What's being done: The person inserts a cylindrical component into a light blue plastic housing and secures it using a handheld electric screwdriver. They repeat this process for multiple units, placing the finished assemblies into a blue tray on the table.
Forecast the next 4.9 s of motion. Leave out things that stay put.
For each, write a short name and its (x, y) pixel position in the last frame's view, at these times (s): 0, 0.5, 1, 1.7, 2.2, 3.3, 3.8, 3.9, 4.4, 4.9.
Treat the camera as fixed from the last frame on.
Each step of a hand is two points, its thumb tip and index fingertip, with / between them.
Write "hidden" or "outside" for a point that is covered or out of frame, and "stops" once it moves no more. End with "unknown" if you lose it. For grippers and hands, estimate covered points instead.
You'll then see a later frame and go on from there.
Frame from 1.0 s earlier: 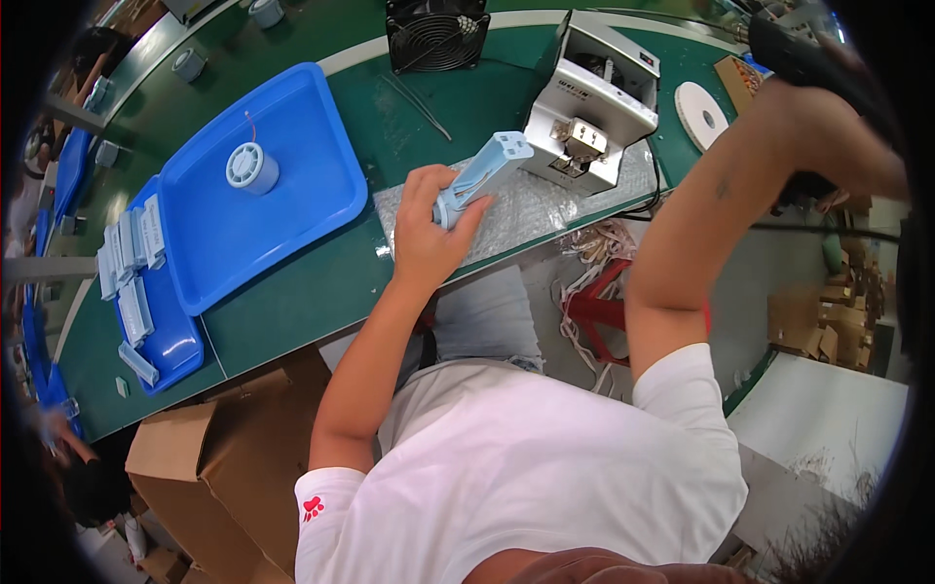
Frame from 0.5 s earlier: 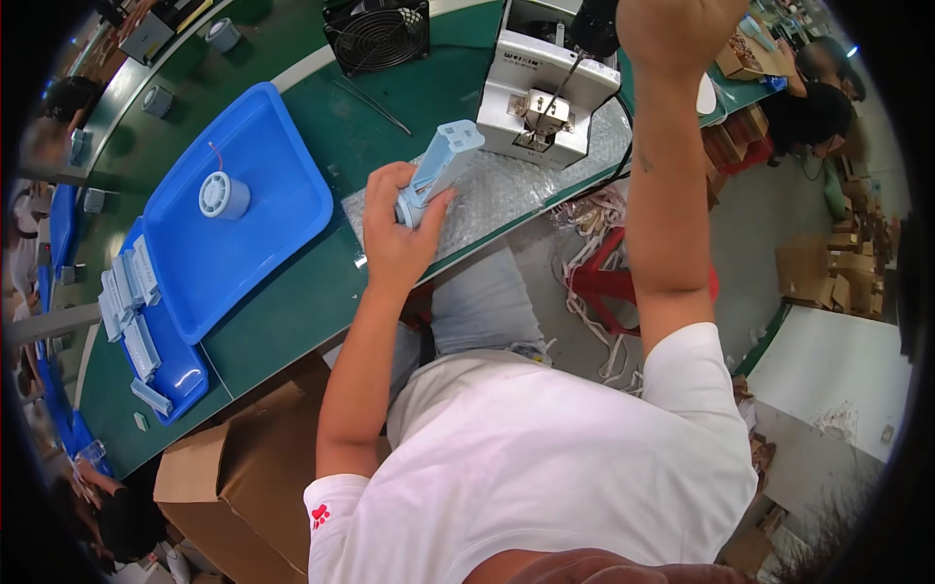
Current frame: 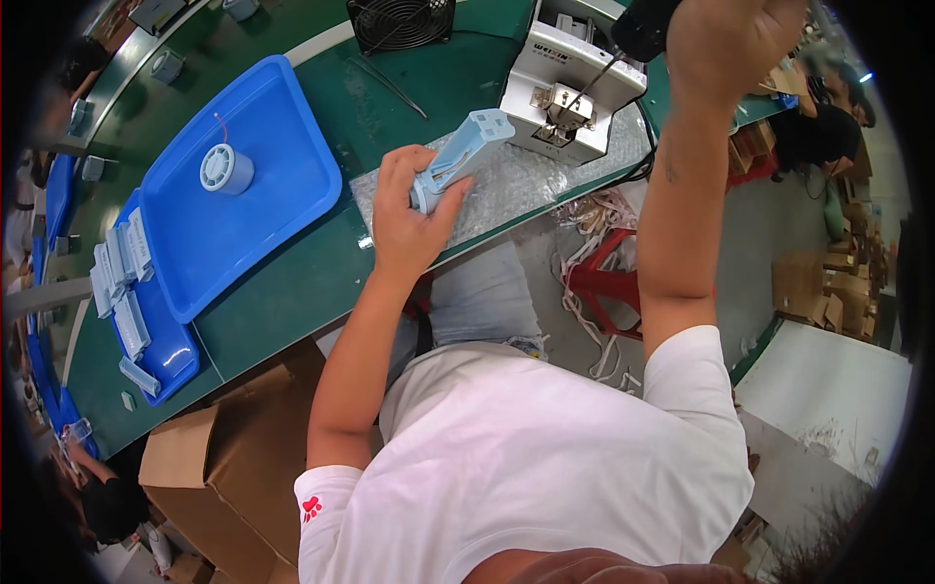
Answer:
light blue plastic housing assembly: (456, 159) (470, 159) (479, 160) (483, 170) (453, 158) (457, 171) (476, 171) (480, 168) (488, 166) (491, 168)
black electric screwdriver: (652, 20) (663, 30) (638, 26) (655, 56) (741, 19) (690, 8) (704, 82) (692, 56) (646, 48) (641, 66)
left hand: (463, 183)/(437, 161) (470, 185)/(446, 162) (477, 185)/(454, 163) (476, 190)/(454, 167) (460, 186)/(436, 160) (463, 192)/(439, 166) (469, 191)/(447, 165) (472, 191)/(450, 166) (480, 189)/(458, 163) (479, 192)/(458, 165)

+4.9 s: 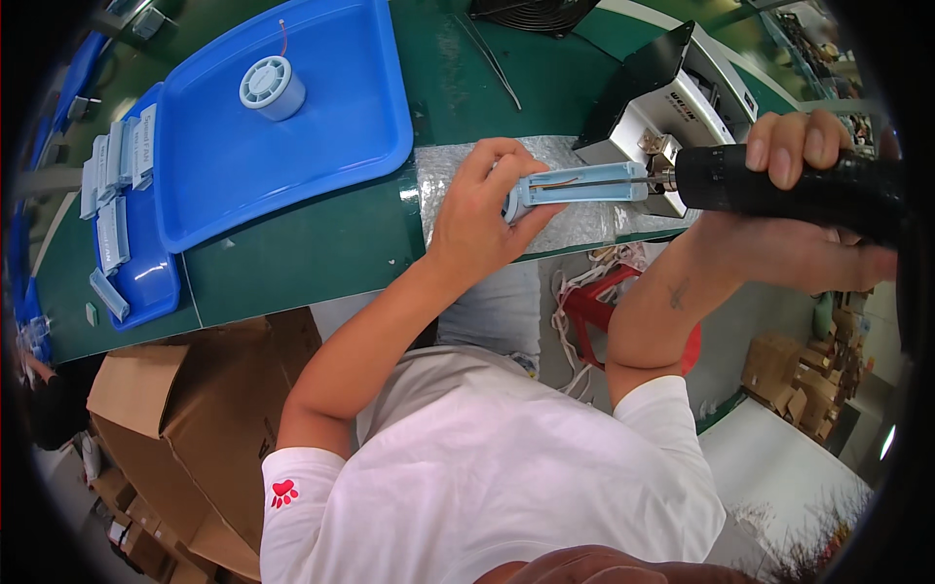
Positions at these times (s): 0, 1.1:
light blue plastic housing assembly: (573, 187) outside
black electric screwdriver: (789, 185) (844, 97)
left hand: (550, 205)/(542, 172) outside
right hand: (896, 311)/(876, 139) (774, 110)/(841, 153)

